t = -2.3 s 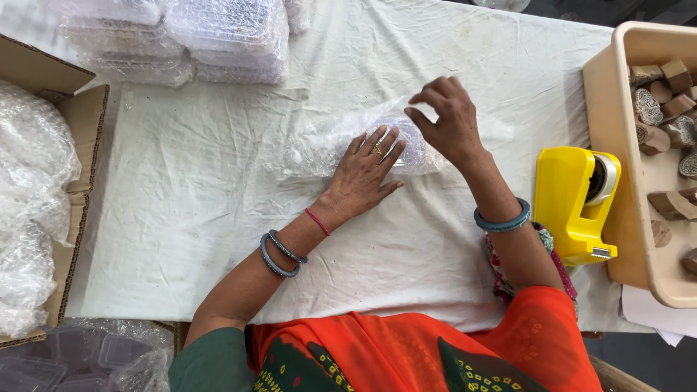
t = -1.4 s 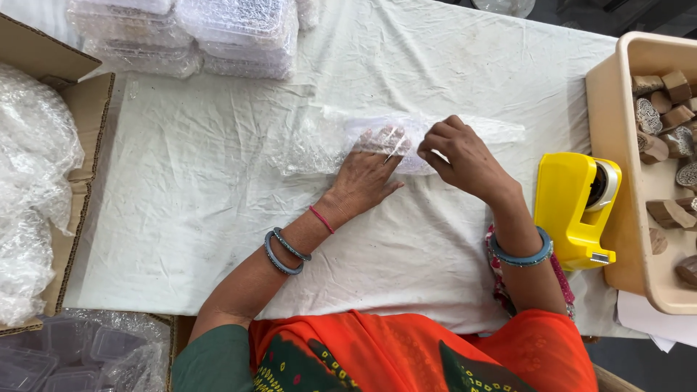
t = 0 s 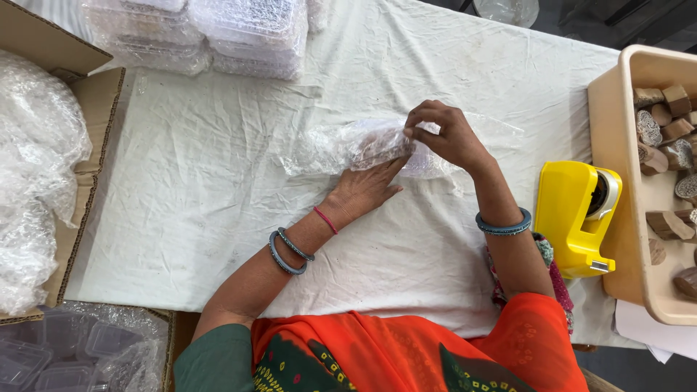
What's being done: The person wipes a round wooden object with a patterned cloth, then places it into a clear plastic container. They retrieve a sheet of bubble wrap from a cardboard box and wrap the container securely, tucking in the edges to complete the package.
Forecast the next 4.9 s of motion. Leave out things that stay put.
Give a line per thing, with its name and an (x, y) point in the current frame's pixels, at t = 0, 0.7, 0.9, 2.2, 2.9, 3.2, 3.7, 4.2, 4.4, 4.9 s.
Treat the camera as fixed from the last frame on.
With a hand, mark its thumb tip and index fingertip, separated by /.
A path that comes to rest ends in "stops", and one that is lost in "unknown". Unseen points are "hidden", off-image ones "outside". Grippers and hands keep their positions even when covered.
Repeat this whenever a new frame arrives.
left hand: (402, 190)/(410, 147) (403, 188)/(412, 145) (404, 188)/(412, 145) (373, 130)/(372, 118) (365, 107)/(348, 98) (393, 145)/(409, 98) (356, 154)/(365, 152) (367, 178)/(363, 161) (367, 179)/(383, 149) (384, 178)/(376, 152)
right hand: (405, 134)/(406, 129) (424, 135)/(414, 120) (404, 136)/(399, 125) (401, 125)/(399, 111) (433, 130)/(437, 120) (433, 130)/(438, 126) (441, 152)/(441, 151) (454, 166)/(455, 165) (465, 172)/(465, 173) (405, 168)/(411, 142)

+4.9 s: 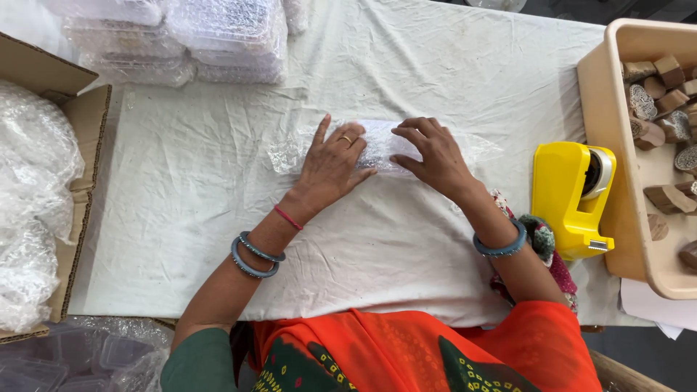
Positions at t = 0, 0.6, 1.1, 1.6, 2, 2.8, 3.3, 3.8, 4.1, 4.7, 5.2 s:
left hand: (373, 172)/(363, 146) (364, 139)/(366, 143) (345, 161)/(352, 161) (263, 144)/(259, 136) (326, 158)/(337, 149) (379, 173)/(390, 157) (380, 174)/(391, 157) (377, 173)/(388, 159) (377, 173)/(389, 158) (376, 172)/(388, 158) (378, 181)/(379, 159)
right hand: (393, 159)/(396, 133) (394, 146)/(396, 143) (405, 170)/(395, 155) (400, 181)/(395, 165) (401, 179)/(397, 163) (445, 155)/(455, 137) (501, 164)/(493, 146) (494, 179)/(487, 169) (439, 194)/(441, 175) (447, 171)/(448, 159) (401, 182)/(398, 167)

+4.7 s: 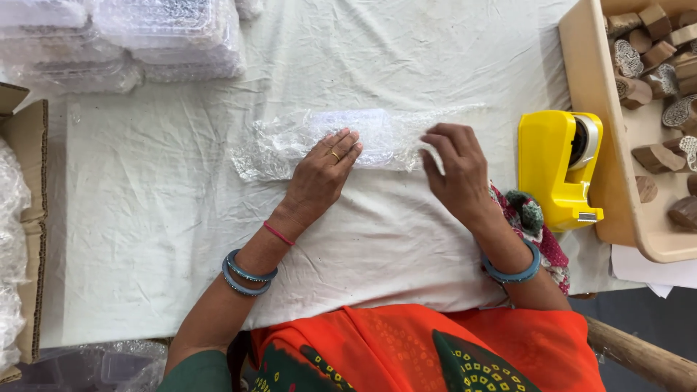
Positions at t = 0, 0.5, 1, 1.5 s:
bubble wrap sheet: (344, 142) (352, 143) (366, 142) (376, 142)
clear plastic container: (348, 138) (355, 141) (366, 138) (374, 137)
left hand: (349, 160)/(360, 144) (352, 170)/(350, 147) (358, 168)/(358, 153) (364, 170)/(365, 154)
right hand: (423, 152)/(422, 139) (377, 167)/(372, 153) (430, 182)/(421, 165) (618, 202)/(612, 200)

